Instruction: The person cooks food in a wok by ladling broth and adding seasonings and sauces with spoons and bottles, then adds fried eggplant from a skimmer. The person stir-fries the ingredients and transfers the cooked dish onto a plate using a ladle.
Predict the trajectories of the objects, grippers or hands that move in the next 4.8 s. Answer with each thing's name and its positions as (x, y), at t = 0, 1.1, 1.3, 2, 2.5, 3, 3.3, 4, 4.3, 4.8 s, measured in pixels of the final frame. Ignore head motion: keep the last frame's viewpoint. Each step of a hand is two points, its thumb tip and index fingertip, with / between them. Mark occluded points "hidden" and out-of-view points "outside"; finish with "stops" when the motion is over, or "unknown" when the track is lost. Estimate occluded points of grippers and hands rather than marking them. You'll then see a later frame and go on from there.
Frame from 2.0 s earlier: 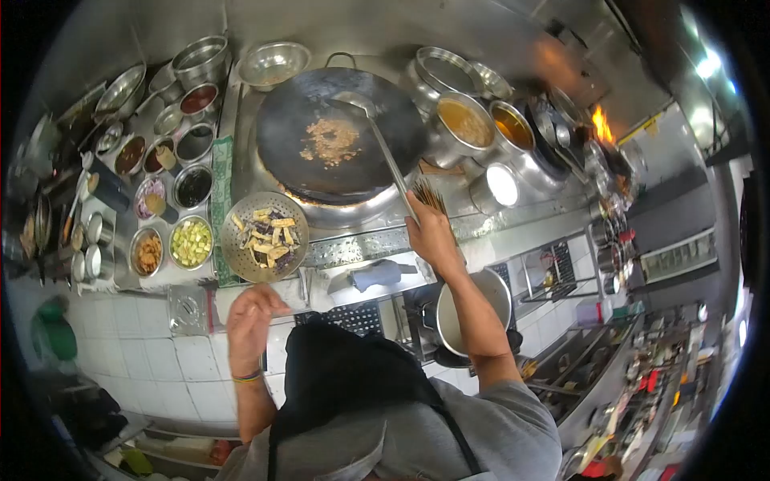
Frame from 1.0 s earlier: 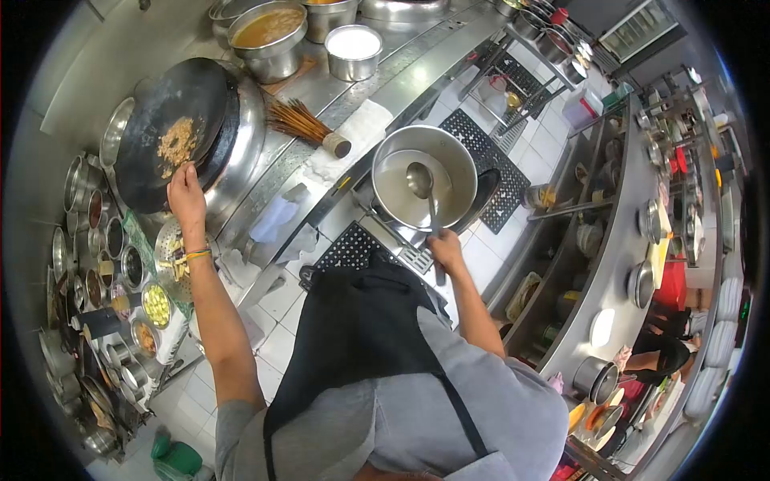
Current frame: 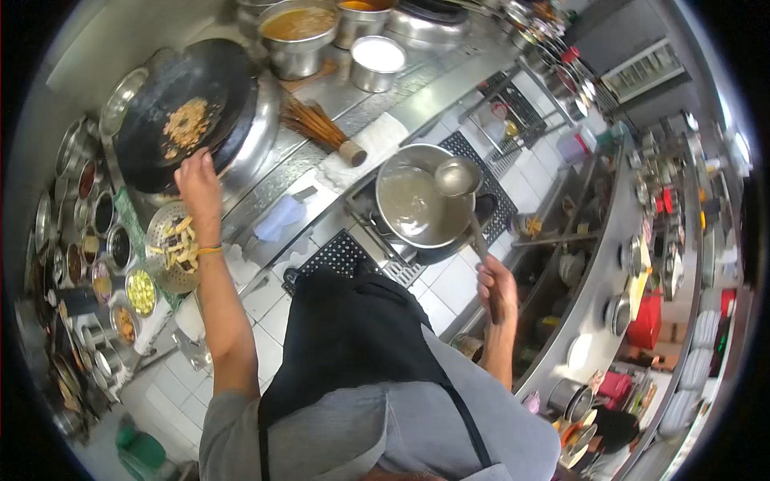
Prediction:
long steel ladle with wooden handle: (473, 220) (198, 113) (208, 112) (191, 125) (176, 126) (162, 40) (219, 114) (119, 246) (123, 254) (119, 256)
left hand: (207, 156)/(205, 148) (204, 185)/(189, 163) (198, 165)/(197, 163) (203, 159)/(202, 168) (204, 159)/(204, 167) (199, 160)/(200, 168) (203, 164)/(200, 170) (173, 309)/(174, 300) (170, 319)/(170, 311) (162, 318)/(162, 310)
right hand: (488, 260)/(485, 261) (236, 125)/(238, 129) (262, 111)/(260, 125) (236, 118)/(236, 137) (220, 122)/(222, 136) (175, 65)/(177, 64) (258, 160)/(249, 140) (156, 263)/(152, 253) (152, 268)/(150, 257) (146, 265)/(147, 263)

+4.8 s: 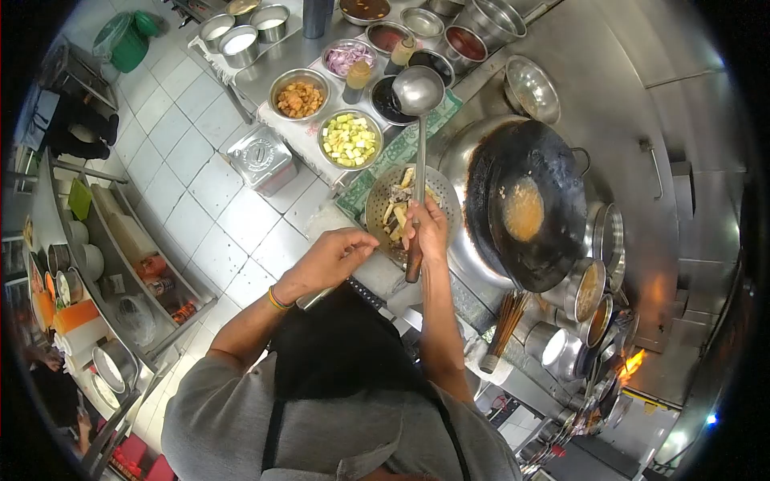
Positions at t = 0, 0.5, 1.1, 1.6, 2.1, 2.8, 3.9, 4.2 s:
long steel ladle with wooden handle: (421, 147) (530, 195) (538, 281) (546, 321) (154, 215) (126, 236) (112, 133) (116, 98)
small metal spoon: hidden hidden hidden hidden hidden (222, 22) outside (240, 1)
left hand: (369, 251)/(375, 244) (348, 271)/(353, 265) (303, 341)/(307, 332) (282, 357)/(291, 349) (169, 243)/(186, 238) (131, 255)/(134, 255) (109, 157)/(113, 154) (112, 125)/(117, 120)
right hand: (415, 201)/(413, 193) (518, 269)/(514, 258) (503, 321)/(520, 312) (456, 392)/(486, 370) (174, 269)/(179, 250) (213, 63)/(219, 63) outside (255, 12)/(256, 10)

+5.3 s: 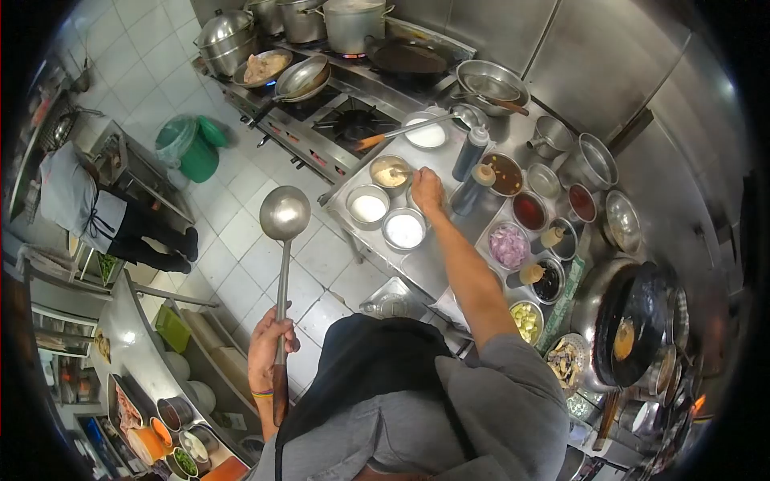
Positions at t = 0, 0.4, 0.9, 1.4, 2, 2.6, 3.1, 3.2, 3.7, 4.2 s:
long steel ladle with wooden handle: (284, 271) (288, 240) (348, 219) (298, 238) (303, 261) (320, 259) (323, 251) (324, 249) (358, 250) (359, 289)
small metal spoon: (403, 173) (405, 174) (430, 150) (377, 204) (396, 192) (444, 198) (433, 200) (433, 200) (448, 187) (439, 205)
left hand: (288, 322)/(290, 304) (290, 300)/(293, 283) (343, 246)/(350, 239) (296, 289)/(300, 272) (304, 308)/(308, 294) (314, 306)/(319, 292) (313, 309)/(318, 287) (314, 308)/(318, 286) (351, 289)/(357, 277) (370, 331)/(373, 318)
right hand: (415, 170)/(419, 175) (425, 172)/(425, 180) (443, 155)/(446, 165) (390, 205)/(395, 205) (423, 190)/(423, 198) (466, 203)/(469, 208) (450, 195)/(452, 200) (453, 196)/(453, 200) (482, 189)/(478, 197) (454, 216)/(459, 215)

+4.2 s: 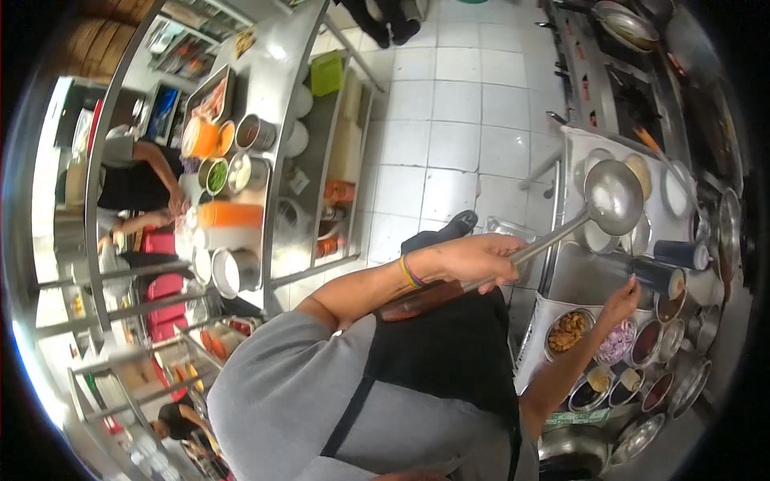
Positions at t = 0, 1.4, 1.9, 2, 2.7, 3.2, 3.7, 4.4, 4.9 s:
long steel ladle with wooden handle: (553, 236) (493, 270) outside outside outside outside outside outside outside
left hand: (518, 276)/(529, 267) (463, 326)/(481, 304) (304, 462)/(311, 464) (304, 475)/(309, 473) outside outside outside (400, 458)/(403, 453) (404, 473)/(401, 469)
right hand: (633, 275)/(632, 277) (428, 350)/(425, 329) outside outside outside outside outside outside outside

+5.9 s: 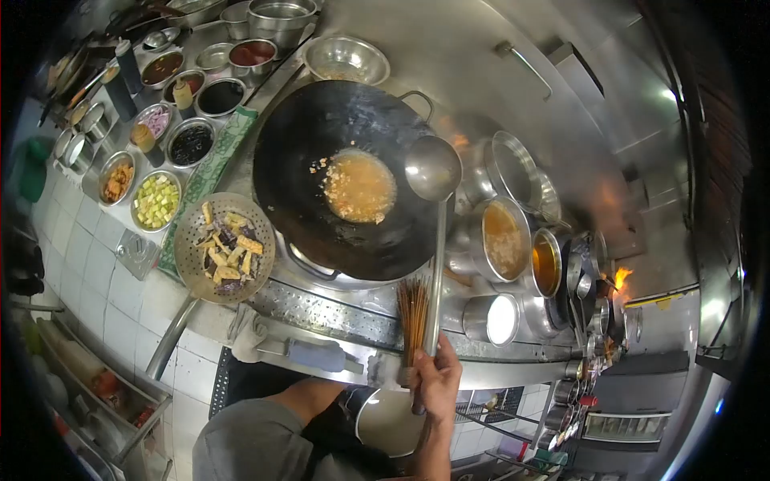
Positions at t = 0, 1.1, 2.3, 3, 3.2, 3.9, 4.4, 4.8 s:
long steel ladle with wooden handle: (439, 247) (393, 240) (193, 122) (193, 130) (193, 121) (237, 121) (389, 242) (387, 271)
squeeze bottle of amber sauce: (148, 144) (148, 144) (113, 138) (64, 255) (64, 253) (70, 270) (98, 274) (114, 287)
left hand: (380, 387)/(374, 392) (332, 281)/(318, 278) (122, 142)/(110, 128) (68, 254)/(61, 242) (69, 254)/(61, 241) (78, 272)/(67, 257) (107, 279)/(93, 251) (125, 293)/(111, 261)
right hand: (420, 352)/(426, 330) (373, 355)/(383, 332) (197, 186)/(199, 198) (194, 169)/(197, 177) (194, 164)/(198, 172) (261, 206)/(248, 193) (360, 309)/(357, 299) (358, 329)/(357, 317)

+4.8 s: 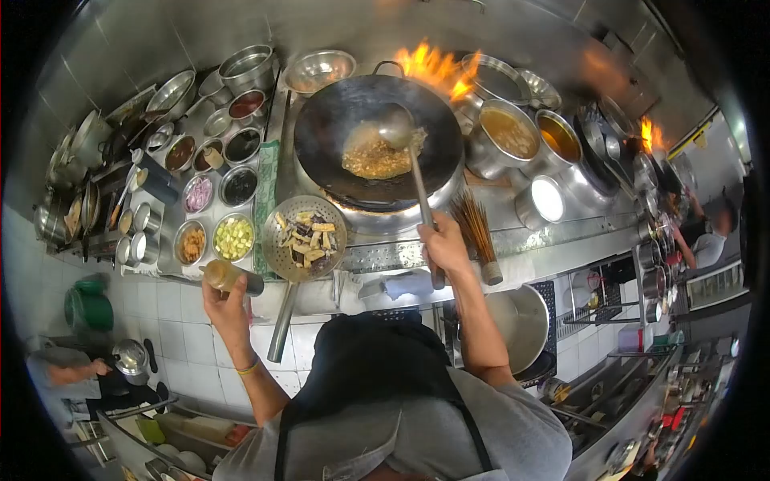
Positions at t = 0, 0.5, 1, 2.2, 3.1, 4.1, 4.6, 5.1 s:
long steel ladle with wooden handle: (417, 178) (418, 178) (420, 198) (401, 175) (380, 166) (395, 174) (414, 166) (413, 170)
squeeze bottle of amber sauce: (231, 278) (243, 236) (332, 130) (190, 201) (204, 210) stops
squeeze bottle of dark sauce: (217, 161) (217, 161) (217, 161) (217, 161) (218, 161) (305, 104) (324, 116) (283, 115)
left hand: (242, 277)/(223, 263) (260, 240)/(239, 218) (352, 136)/(350, 134) (193, 195)/(188, 195) (213, 166)/(192, 167) (288, 108)/(293, 98) (319, 127)/(318, 104) (278, 129)/(270, 102)
right hand: (419, 228)/(415, 222) (427, 257)/(433, 231) (436, 260)/(431, 249) (419, 226)/(420, 224) (406, 226)/(406, 220) (418, 247)/(416, 233) (420, 229)/(417, 217) (417, 236)/(417, 219)

